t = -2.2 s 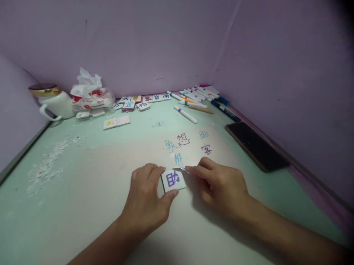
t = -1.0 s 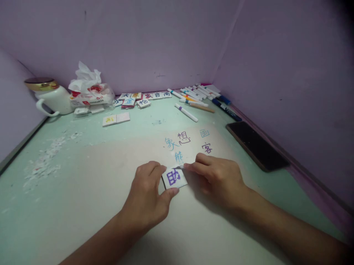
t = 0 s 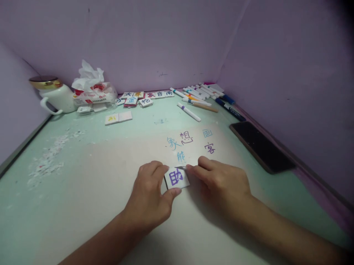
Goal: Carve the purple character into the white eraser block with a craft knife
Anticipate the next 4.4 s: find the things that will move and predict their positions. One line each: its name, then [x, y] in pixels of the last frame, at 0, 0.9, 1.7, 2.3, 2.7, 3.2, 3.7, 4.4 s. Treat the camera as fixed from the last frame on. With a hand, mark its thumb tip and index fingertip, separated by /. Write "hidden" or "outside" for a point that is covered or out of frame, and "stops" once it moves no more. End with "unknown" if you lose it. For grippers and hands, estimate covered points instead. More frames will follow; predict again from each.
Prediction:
white eraser block with purple character: [176, 178] [177, 176] [175, 170] stops
silver craft knife: [189, 169] [189, 168] [204, 161] [204, 156] [192, 180] [191, 184] [205, 162] [199, 167]
left hand: [173, 185]/[171, 174] [176, 183]/[170, 173] [165, 179]/[171, 164] [165, 174]/[167, 162] [171, 176]/[167, 162] [170, 175]/[166, 183] [176, 177]/[170, 159] [175, 180]/[172, 162]
right hand: [204, 172]/[191, 174] [200, 170]/[188, 169] [205, 162]/[192, 157] [208, 158]/[197, 154] [194, 178]/[186, 178] [191, 183]/[185, 181] [203, 160]/[196, 159] [205, 168]/[197, 167]

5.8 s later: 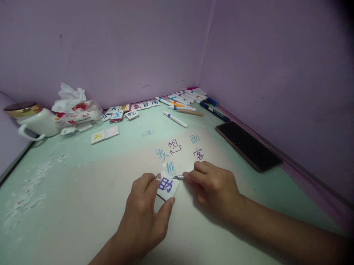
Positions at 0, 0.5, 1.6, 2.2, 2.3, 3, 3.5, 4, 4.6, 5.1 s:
white eraser block with purple character: [166, 187] [166, 186] [166, 185] [166, 184] [166, 184] [166, 183] [169, 192] [175, 196] [178, 196] [179, 198]
silver craft knife: [187, 177] [185, 176] [182, 171] [182, 173] [182, 173] [181, 171] [196, 163] [192, 179] [191, 177] [194, 175]
left hand: [167, 196]/[164, 179] [168, 196]/[165, 179] [168, 195]/[164, 179] [169, 192]/[163, 180] [169, 192]/[163, 179] [170, 192]/[163, 181] [172, 199]/[167, 184] [172, 204]/[172, 188] [173, 206]/[175, 188] [174, 206]/[174, 187]
right hand: [191, 176]/[193, 186] [189, 175]/[190, 183] [185, 168]/[181, 173] [184, 170]/[182, 176] [185, 170]/[181, 175] [186, 168]/[182, 171] [187, 167]/[187, 165] [185, 183]/[187, 187] [187, 182]/[188, 187] [192, 180]/[194, 185]

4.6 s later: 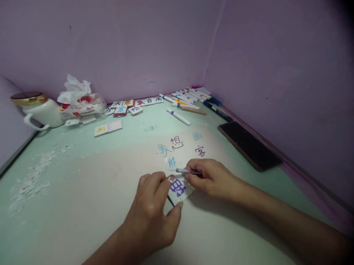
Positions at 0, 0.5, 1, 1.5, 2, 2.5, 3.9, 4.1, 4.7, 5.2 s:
silver craft knife: [192, 172] [195, 170] [205, 148] [199, 160] [200, 176] [198, 178] [196, 176] [195, 176] [195, 175] [193, 172]
left hand: [174, 198]/[176, 181] [175, 199]/[176, 181] [170, 202]/[172, 183] [171, 198]/[168, 177] stops
right hand: [188, 176]/[189, 182] [193, 175]/[195, 180] [200, 151]/[201, 153] [195, 161]/[196, 162] [197, 177]/[198, 178] [195, 179]/[198, 180] [195, 175]/[193, 178] [194, 175]/[192, 177] [193, 174]/[193, 176] [192, 171]/[192, 174]

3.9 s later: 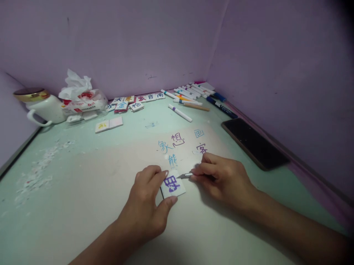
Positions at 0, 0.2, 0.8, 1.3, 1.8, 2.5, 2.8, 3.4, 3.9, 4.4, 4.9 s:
silver craft knife: [196, 174] [196, 174] [195, 173] [193, 170] [189, 165] [184, 159] [188, 162] [192, 169] [197, 166] [198, 173] [196, 176]
left hand: [170, 193]/[168, 174] [170, 193]/[169, 175] [171, 193]/[168, 174] [171, 193]/[167, 173] [171, 193]/[168, 175] [170, 192]/[168, 175] [171, 193]/[167, 175] [172, 192]/[168, 181] stops
right hand: [195, 173]/[193, 176] [194, 173]/[193, 175] [193, 172]/[193, 174] [193, 169]/[192, 172] [190, 164]/[190, 167] [180, 161]/[182, 162] [184, 165]/[185, 164] [190, 169]/[191, 171] [194, 166]/[194, 167] [197, 172]/[196, 174] [196, 175]/[196, 178]

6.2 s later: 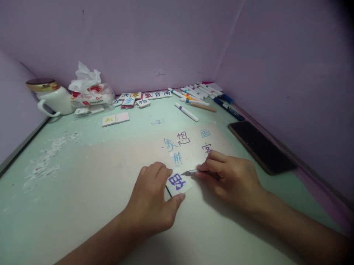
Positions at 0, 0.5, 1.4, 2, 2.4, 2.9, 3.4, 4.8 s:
silver craft knife: [201, 172] [202, 172] [201, 170] [202, 172] [202, 170] [202, 172] [202, 173] [206, 160]
right hand: [198, 171]/[198, 171] [200, 170]/[200, 170] [195, 170]/[197, 171] [200, 171]/[199, 172] [196, 169]/[197, 171] [200, 172]/[200, 172] [201, 171]/[200, 176] [199, 160]/[200, 165]

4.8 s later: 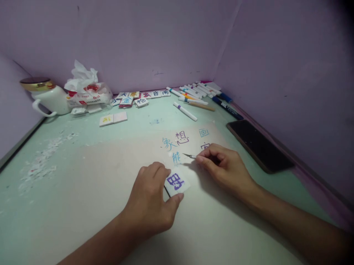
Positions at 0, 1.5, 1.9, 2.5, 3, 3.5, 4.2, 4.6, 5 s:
white eraser block with purple character: [176, 182] [180, 191] [178, 197] [176, 201] [177, 180] [176, 180] [177, 179] [176, 180] [170, 178]
silver craft knife: [205, 160] [207, 195] [207, 210] [209, 179] [210, 173] [208, 166] [205, 168] [222, 172] [224, 158]
left hand: [177, 191]/[174, 179] [174, 191]/[175, 200] [168, 200]/[170, 209] [167, 189]/[169, 195] [176, 190]/[170, 167] [175, 189]/[174, 171] [171, 183]/[170, 173] [175, 188]/[174, 171] [168, 187]/[167, 172]
right hand: [198, 159]/[199, 165] [189, 196]/[185, 201] [190, 205]/[184, 207] [183, 202]/[184, 198] [188, 184]/[187, 179] [204, 167]/[202, 169] [206, 168]/[200, 169] [210, 159]/[201, 158] [206, 147]/[203, 163]

